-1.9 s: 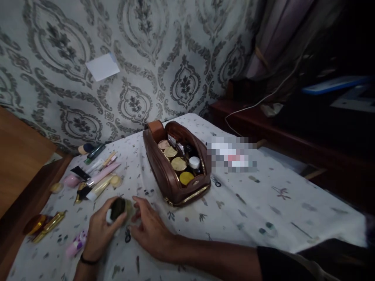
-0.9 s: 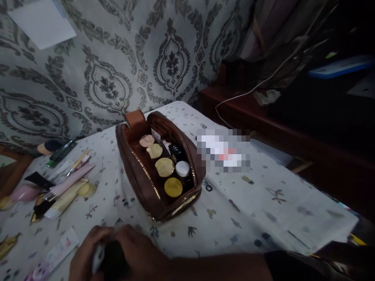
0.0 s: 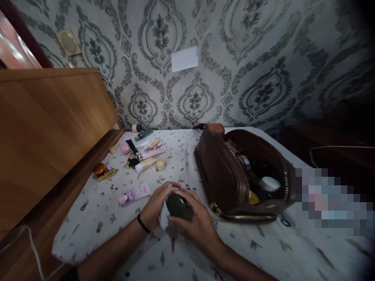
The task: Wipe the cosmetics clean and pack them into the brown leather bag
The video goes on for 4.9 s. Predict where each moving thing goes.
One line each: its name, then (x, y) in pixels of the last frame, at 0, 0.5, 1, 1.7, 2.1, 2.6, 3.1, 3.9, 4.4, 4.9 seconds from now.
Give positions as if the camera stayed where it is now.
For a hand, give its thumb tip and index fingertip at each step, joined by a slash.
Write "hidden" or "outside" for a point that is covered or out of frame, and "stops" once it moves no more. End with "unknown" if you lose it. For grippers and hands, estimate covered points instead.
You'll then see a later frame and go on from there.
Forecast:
jar with dark green lid: (178, 206) (163, 194) (166, 191) (163, 196) stops
white wipe: (164, 215) (152, 200) (156, 202) hidden hidden hidden hidden (149, 183) (156, 192) (148, 181)
black cosmetic tube: (133, 148) (133, 148) (133, 148) (133, 148) (133, 148) (131, 143) (137, 148) (164, 172) (175, 187) (152, 174)
left hand: (172, 182)/(179, 187) (155, 169)/(165, 181) (160, 173)/(162, 182) (139, 159)/(138, 157) (134, 148)/(131, 148) (136, 148)/(131, 147) unknown
right hand: (169, 215)/(172, 192) (155, 203)/(160, 183) (160, 199)/(164, 184) (162, 204)/(161, 187) (162, 203)/(161, 185) (162, 204)/(160, 187) (162, 204)/(160, 187) (169, 189)/(167, 183) (176, 184)/(173, 186) (166, 180)/(167, 176)

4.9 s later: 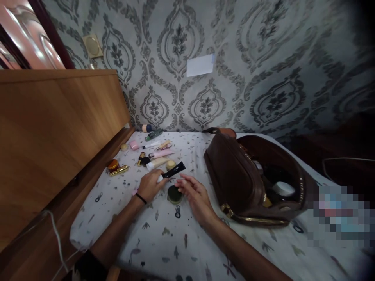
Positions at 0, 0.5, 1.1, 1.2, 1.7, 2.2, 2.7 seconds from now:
small cream jar with gold lid: (171, 165) (171, 165) (171, 165) (171, 165) (171, 165) (172, 162) (175, 171)
left hand: (167, 177)/(166, 177) (155, 169)/(154, 167) (145, 166)/(147, 158) (146, 166)/(146, 159) (159, 163)/(160, 158) (174, 167)/(173, 163) (180, 175)/(178, 168)
right hand: (182, 178)/(180, 175) (183, 182)/(182, 179) (184, 183)/(181, 181) (184, 183)/(181, 181) (183, 183)/(181, 181) (183, 183)/(180, 181) (183, 190)/(183, 174)

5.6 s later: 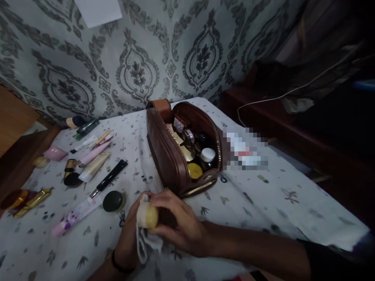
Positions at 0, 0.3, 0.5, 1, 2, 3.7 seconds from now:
white wipe: hidden hidden (159, 249) (179, 262) hidden hidden
small cream jar with gold lid: (148, 215) (155, 201) (159, 202) (181, 191) (197, 173) hidden
right hand: (152, 236)/(149, 208) (154, 223)/(157, 202) (160, 231)/(162, 210) (192, 234)/(197, 207) (232, 228)/(229, 189) (178, 176)/(176, 176)

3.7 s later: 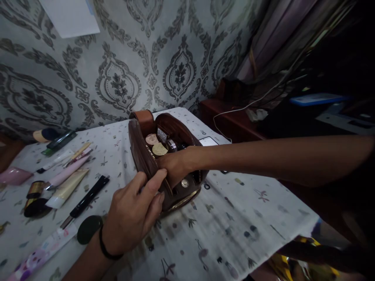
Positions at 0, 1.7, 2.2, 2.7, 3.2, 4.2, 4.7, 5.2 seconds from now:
white wipe: hidden hidden hidden (156, 224) (116, 261) hidden hidden hidden

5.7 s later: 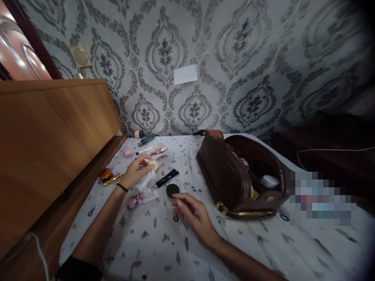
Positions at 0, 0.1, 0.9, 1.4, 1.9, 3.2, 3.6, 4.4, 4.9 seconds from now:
white wipe: (145, 178) (157, 189) (170, 196) (171, 199) (172, 197) (175, 200) (173, 198) (170, 194) (170, 198)
small cream jar with gold lid: (153, 164) (166, 172) (183, 185) (177, 199) (179, 191) (181, 190) (181, 193) (175, 192) (176, 197)
left hand: (153, 165)/(151, 160) (166, 175)/(165, 167) (175, 195)/(174, 184) (173, 185)/(171, 186) (171, 182)/(176, 180) (178, 192)/(177, 186) (174, 188)/(174, 191) (180, 196)/(175, 183) (172, 189)/(172, 193)
right hand: (178, 200)/(171, 197) (185, 192)/(177, 186) (189, 186)/(187, 185) (175, 205)/(177, 195) (181, 198)/(183, 189) (181, 200)/(183, 186) (181, 202)/(179, 188) (184, 197)/(176, 191) (180, 199)/(178, 195)

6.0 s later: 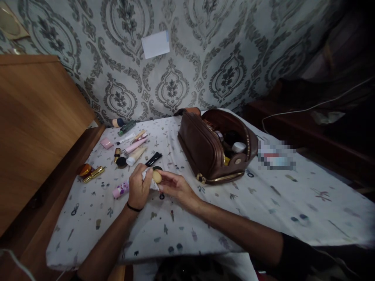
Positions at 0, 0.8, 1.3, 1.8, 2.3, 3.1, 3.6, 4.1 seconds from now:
white wipe: (149, 179) (151, 179) (152, 184) (153, 185) (149, 184) (152, 187) hidden hidden
small cream jar with gold lid: (156, 176) (158, 180) (157, 179) (156, 180) (155, 183) (158, 182) (214, 168) (238, 131)
right hand: (158, 187)/(155, 172) (157, 189)/(161, 179) (157, 187)/(160, 177) (157, 185)/(157, 176) (154, 194)/(157, 181) (157, 188)/(157, 175) (214, 182)/(213, 164) (243, 139)/(241, 133)

